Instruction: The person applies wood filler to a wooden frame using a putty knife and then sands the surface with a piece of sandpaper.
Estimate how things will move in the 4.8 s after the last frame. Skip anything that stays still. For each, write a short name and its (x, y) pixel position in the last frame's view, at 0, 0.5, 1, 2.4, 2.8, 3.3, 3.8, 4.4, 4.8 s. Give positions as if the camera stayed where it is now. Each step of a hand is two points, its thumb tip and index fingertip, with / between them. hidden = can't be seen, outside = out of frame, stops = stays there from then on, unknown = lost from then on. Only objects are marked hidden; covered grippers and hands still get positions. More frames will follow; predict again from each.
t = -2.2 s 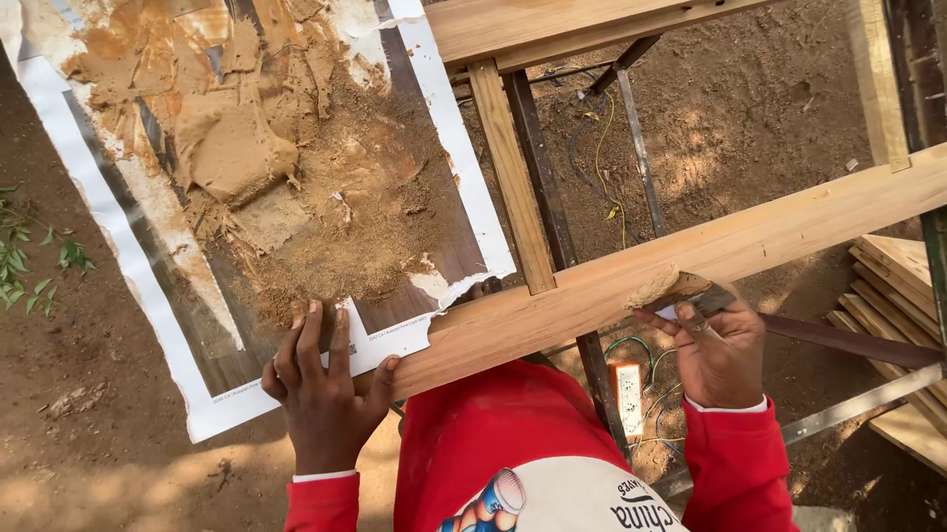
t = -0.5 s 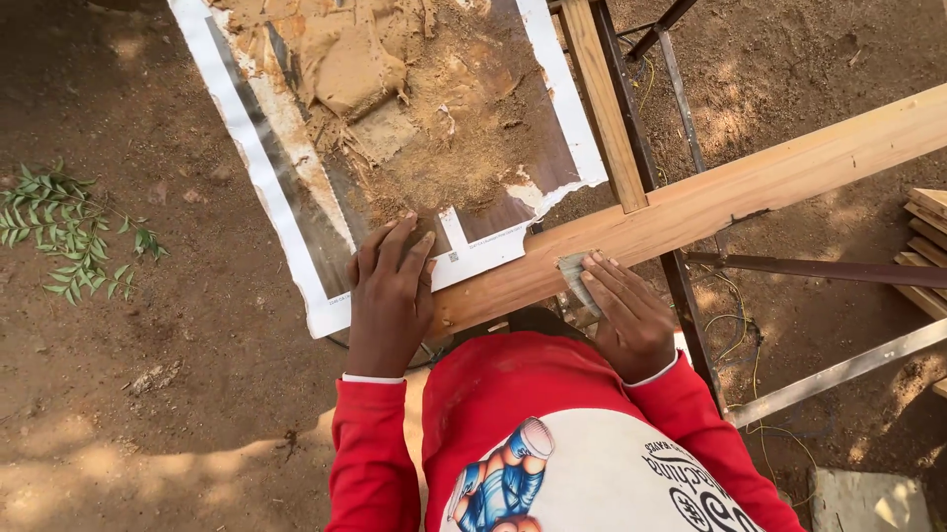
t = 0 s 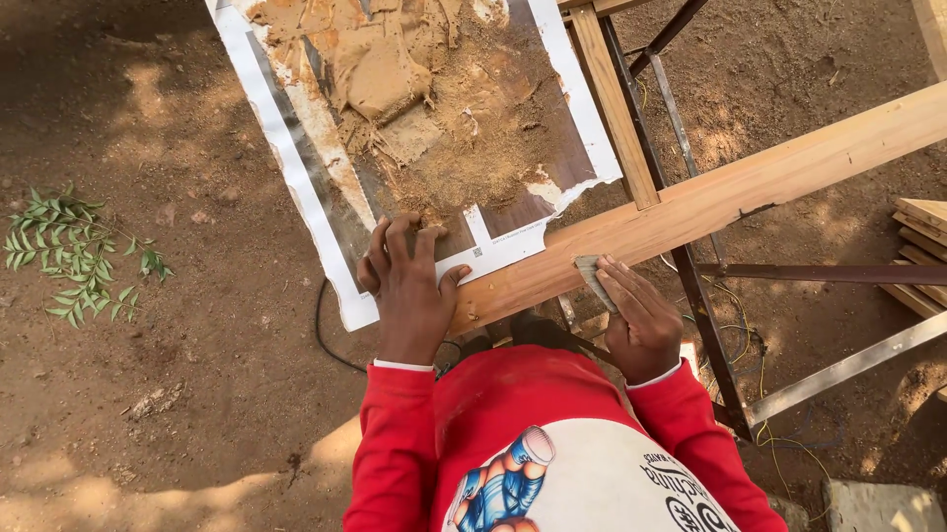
small metal putty knife: (593, 278) (569, 268) (611, 262) (736, 209) (706, 235) (748, 201) (715, 205) (652, 225) (636, 224)
right hand: (624, 300)/(602, 270) (573, 288)/(561, 271) (629, 274)/(610, 261) (728, 219)/(737, 204) (698, 236)/(713, 228) (750, 208)/(746, 186) (719, 223)/(727, 185) (661, 244)/(662, 208) (644, 242)/(641, 207)

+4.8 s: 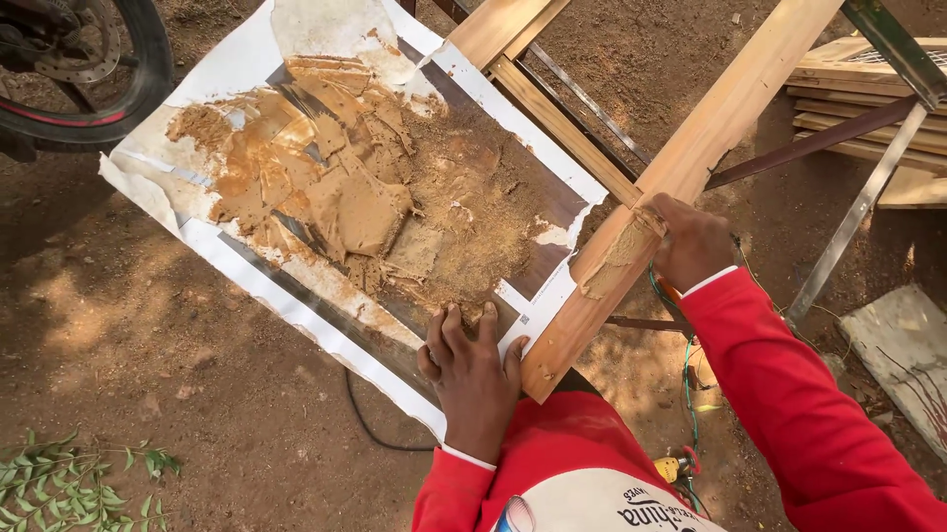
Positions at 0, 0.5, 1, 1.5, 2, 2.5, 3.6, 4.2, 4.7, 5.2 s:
small metal putty knife: (650, 223) (647, 225) (620, 263) (595, 344) (633, 304) (597, 328) (619, 290) (652, 280) (597, 334) (628, 286)
left hand: (521, 341)/(489, 313) (519, 342)/(487, 311) (511, 337)/(487, 310) (515, 347)/(488, 316) (533, 372)/(497, 321) (536, 373)/(497, 325) (537, 367)/(501, 314) stops
right hand: (663, 234)/(649, 208) (649, 244)/(652, 215) (638, 281)/(623, 244) (632, 343)/(597, 326) (651, 307)/(636, 287) (607, 338)/(599, 316) (638, 303)/(624, 278) (663, 283)/(649, 266) (621, 340)/(603, 323) (655, 296)/(623, 290)

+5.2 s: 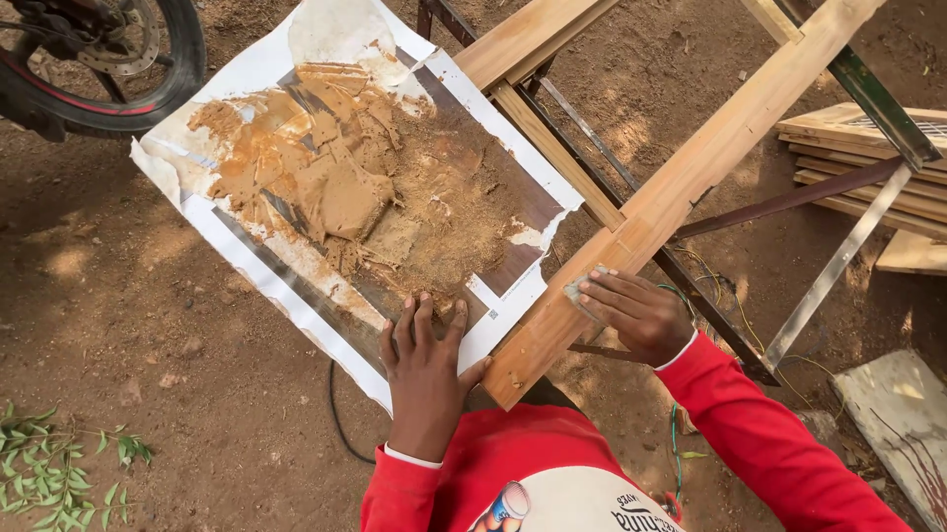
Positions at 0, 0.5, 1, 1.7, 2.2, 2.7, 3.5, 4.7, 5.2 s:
small metal putty knife: (587, 291) (630, 268) (628, 255) (652, 269) (556, 286) (601, 275) (697, 182) (664, 157) (662, 159)
right hand: (613, 303)/(581, 294) (648, 284)/(626, 277) (648, 266)/(623, 257) (677, 270)/(646, 272) (588, 316)/(576, 316) (618, 276)/(607, 280) (723, 166)/(689, 176) (671, 144)/(643, 147) (670, 146)/(646, 144)

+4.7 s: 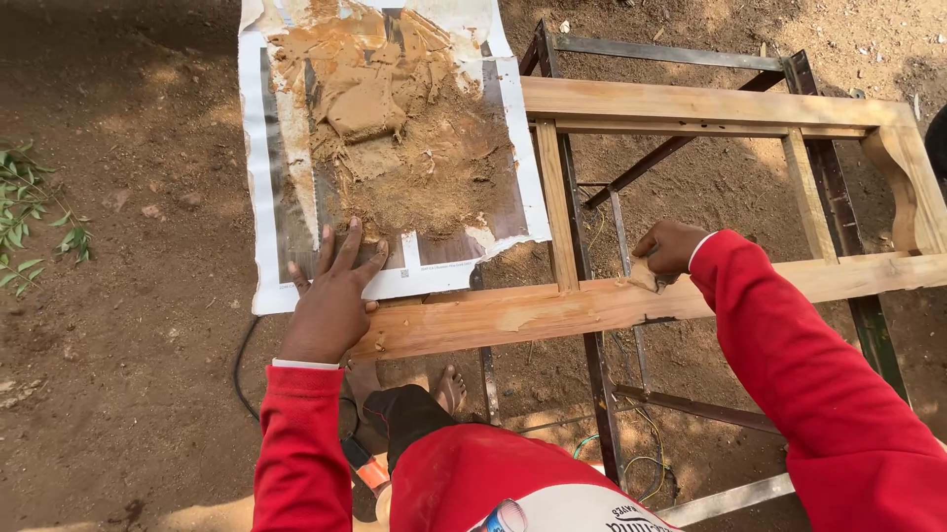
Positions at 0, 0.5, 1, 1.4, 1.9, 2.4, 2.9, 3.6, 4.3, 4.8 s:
small metal putty knife: (645, 275) (644, 276) (633, 272) (621, 269) (647, 282) (639, 290) (626, 290) (660, 290) (598, 317) (606, 310)
left hand: (367, 310)/(385, 254) (372, 309)/(387, 251) (371, 309)/(387, 251) (371, 308)/(385, 251) (372, 307)/(384, 254) (346, 307)/(385, 254) (352, 305)/(383, 260) (340, 305)/(381, 247) (368, 300)/(385, 252) (352, 304)/(382, 255)
right hand: (657, 265)/(634, 257) (655, 267)/(638, 257) (631, 260)/(625, 270) (632, 267)/(607, 257) (656, 275)/(642, 268) (645, 282)/(644, 280) (631, 282)/(636, 284) (675, 281)/(659, 275) (601, 321)/(619, 306) (608, 315)/(624, 274)

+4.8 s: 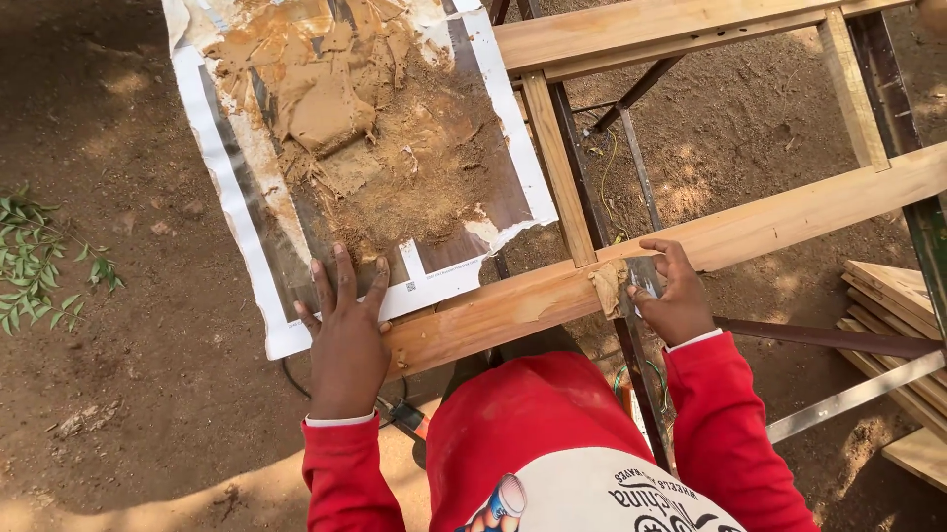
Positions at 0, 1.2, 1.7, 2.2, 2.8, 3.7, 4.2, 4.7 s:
small metal putty knife: (627, 284) (553, 305) (573, 301) (659, 288) (609, 288) (606, 281) (476, 276) hidden
right hand: (630, 289)/(643, 243) (555, 306)/(551, 277) (579, 306)/(572, 260) (663, 292)/(670, 262) (610, 295)/(611, 265) (618, 279)/(605, 260) (488, 337)/(486, 331) (649, 293)/(642, 290)

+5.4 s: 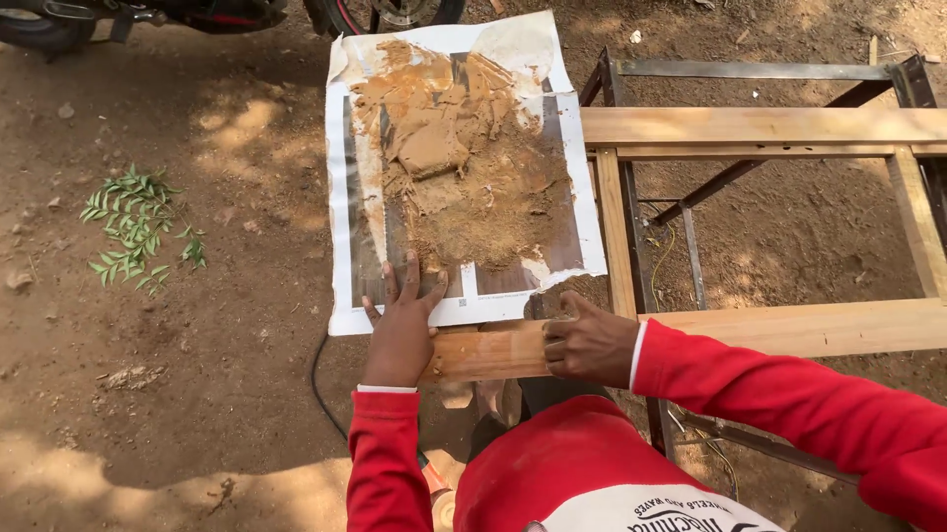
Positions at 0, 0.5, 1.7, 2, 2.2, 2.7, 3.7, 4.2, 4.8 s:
small metal putty knife: hidden (628, 302) (522, 353) hidden hidden hidden (582, 318) (590, 300) (578, 302)
right hand: (565, 368)/(559, 362) (632, 355)/(629, 357) (551, 329)/(525, 358) (509, 365)/(511, 360) (520, 364)/(522, 363) (648, 362)/(653, 363) (594, 312)/(572, 327) (597, 301)/(582, 304) (589, 307)/(570, 307)

